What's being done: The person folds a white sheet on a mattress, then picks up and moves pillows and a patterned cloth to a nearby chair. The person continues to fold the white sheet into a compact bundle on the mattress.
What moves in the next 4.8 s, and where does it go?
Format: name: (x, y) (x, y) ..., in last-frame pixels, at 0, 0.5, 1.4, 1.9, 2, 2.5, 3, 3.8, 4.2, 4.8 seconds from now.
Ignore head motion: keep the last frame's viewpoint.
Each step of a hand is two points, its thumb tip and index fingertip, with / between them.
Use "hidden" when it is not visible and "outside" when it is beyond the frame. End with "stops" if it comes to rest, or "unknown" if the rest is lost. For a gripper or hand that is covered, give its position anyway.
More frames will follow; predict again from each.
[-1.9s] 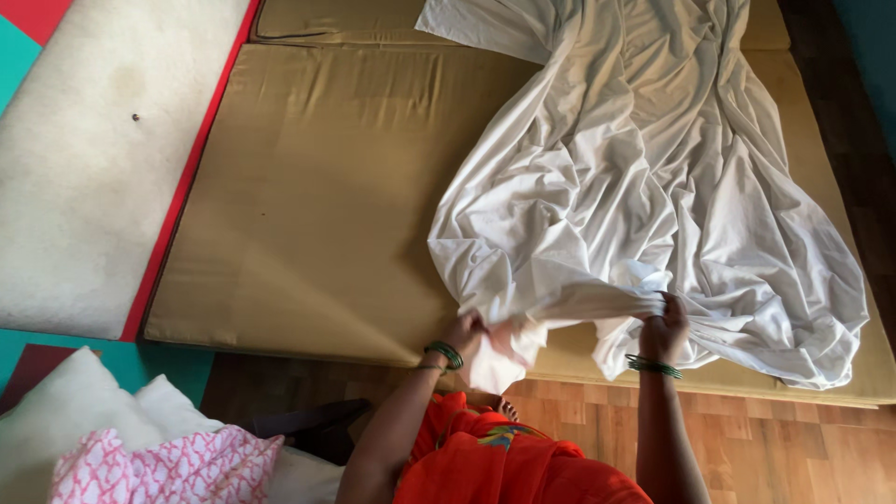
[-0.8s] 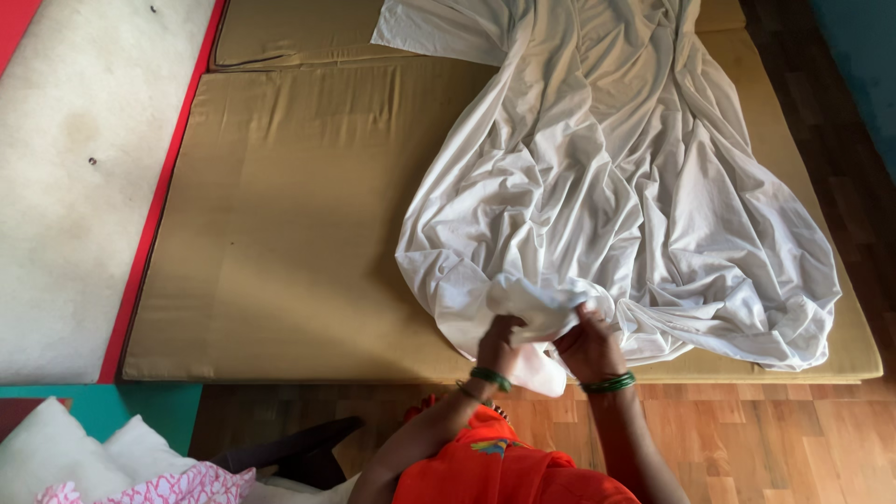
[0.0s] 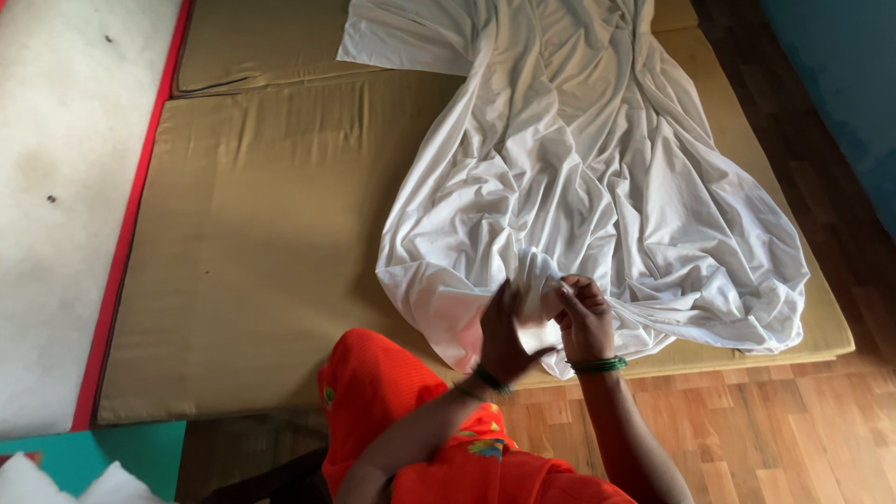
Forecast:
white bed sheet: (574, 189) (585, 186) (566, 168) (531, 158) (521, 156) (511, 150) (509, 132) (502, 123) (505, 104) (499, 33)
left hand: (554, 344)/(513, 288) (492, 274)/(489, 276) (417, 235)/(419, 234) (441, 205)/(436, 194) (438, 226)/(435, 192) (421, 197)/(425, 176) (417, 160)/(420, 154) (370, 124)/(366, 113) (381, 139)/(388, 121) (382, 93)/(375, 84)
right hand: (563, 291)/(564, 284) (644, 290)/(651, 275) (576, 266)/(581, 257) (448, 248)/(477, 215) (446, 232)/(449, 214) (439, 212)/(441, 198) (525, 224)/(549, 205) (611, 202)/(616, 202) (395, 160)/(403, 145) (415, 67)/(418, 65)

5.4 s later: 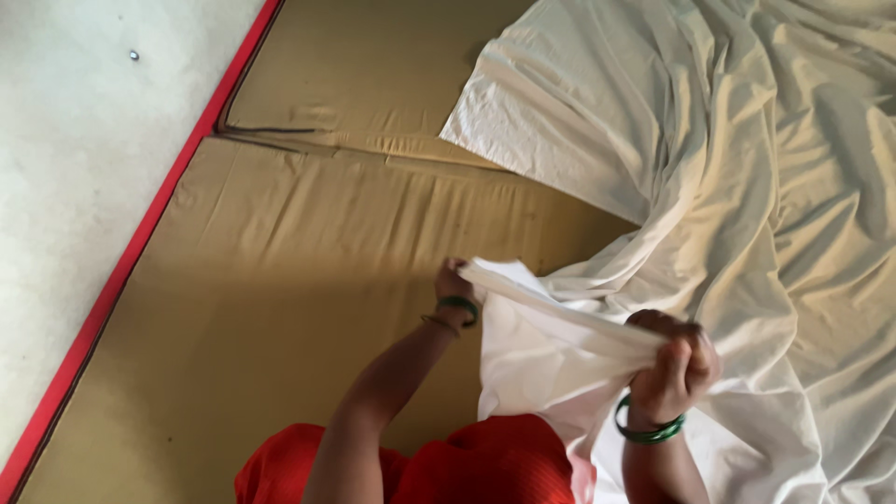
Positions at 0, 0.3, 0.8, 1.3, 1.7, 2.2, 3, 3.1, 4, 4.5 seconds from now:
white bed sheet: (714, 231) (692, 233) (699, 220) (692, 224) (696, 220) (658, 199) (619, 183) (617, 183) (665, 145) (657, 129)
left hand: (469, 259)/(466, 257) (513, 194)/(508, 184) (466, 164)/(462, 162) (499, 194)/(500, 184) (507, 170)/(507, 169) (391, 102)/(396, 95) (433, 175)/(433, 169) (434, 168)/(432, 165) (480, 214)/(481, 192) (458, 167)/(460, 160)
right hand: (654, 334)/(644, 318) (529, 290)/(552, 257) (600, 308)/(589, 303) (520, 255)/(531, 231) (569, 289)/(548, 284) (567, 162)/(561, 154) (455, 235)/(449, 235) (474, 239)/(472, 239) (518, 149)/(511, 140) (501, 170)/(502, 160)

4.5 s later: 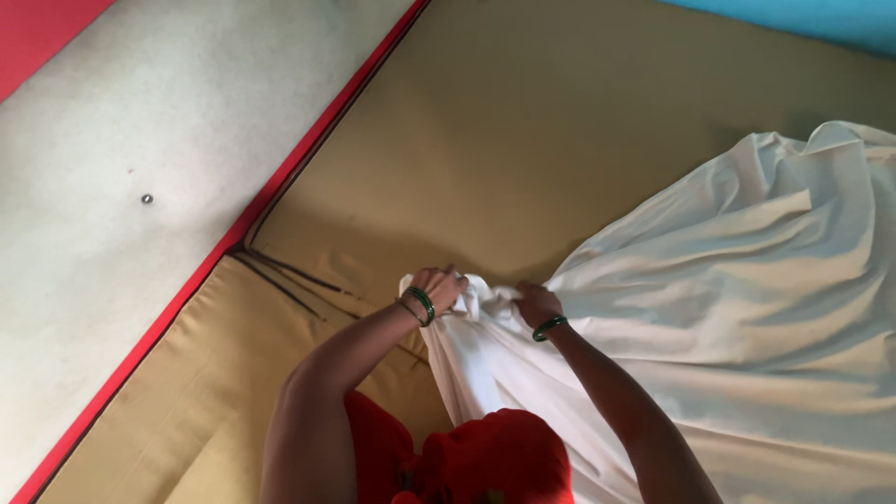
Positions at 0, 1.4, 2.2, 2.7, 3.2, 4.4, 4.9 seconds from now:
white bed sheet: (714, 322) (671, 322) (636, 285) (629, 250) (616, 254) (637, 97) (652, 121)
left hand: (453, 292)/(459, 284) (467, 146)/(474, 131) (471, 289)/(484, 276) (485, 181)/(492, 172) (460, 232)/(459, 218) (471, 13)/outside (508, 171)/(488, 164)
right hand: (510, 299)/(514, 287) (533, 178)/(538, 156) (516, 351)/(521, 341) (567, 178)/(578, 154) (503, 272)/(497, 268) outside (575, 157)/(579, 128)

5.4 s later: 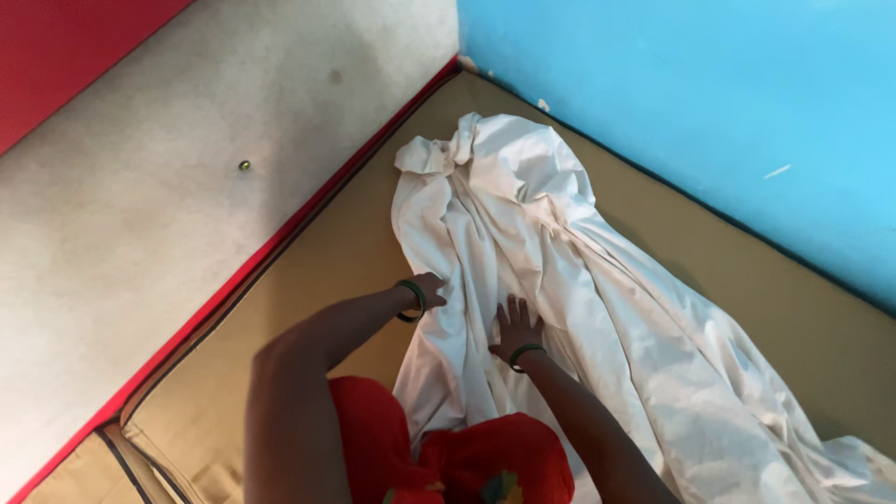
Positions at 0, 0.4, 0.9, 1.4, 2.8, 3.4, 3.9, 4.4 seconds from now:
white bed sheet: (595, 315) (613, 319) (594, 333) (547, 343) (554, 389) (553, 411) (535, 402) (474, 387)
left hand: (446, 304)/(441, 286) (467, 346)/(458, 288) (456, 324)/(472, 292) (429, 218)/(436, 206) (388, 342)/(390, 329) (453, 325)/(446, 307) (358, 323)/(359, 313) (427, 276)/(432, 262)
right hand: (489, 351)/(500, 305) (521, 374)/(526, 327) (544, 349)/(545, 343) (654, 204)/(661, 208) (608, 272)/(613, 263) (570, 296)/(572, 290) (582, 248)/(585, 239) (455, 275)/(451, 258)

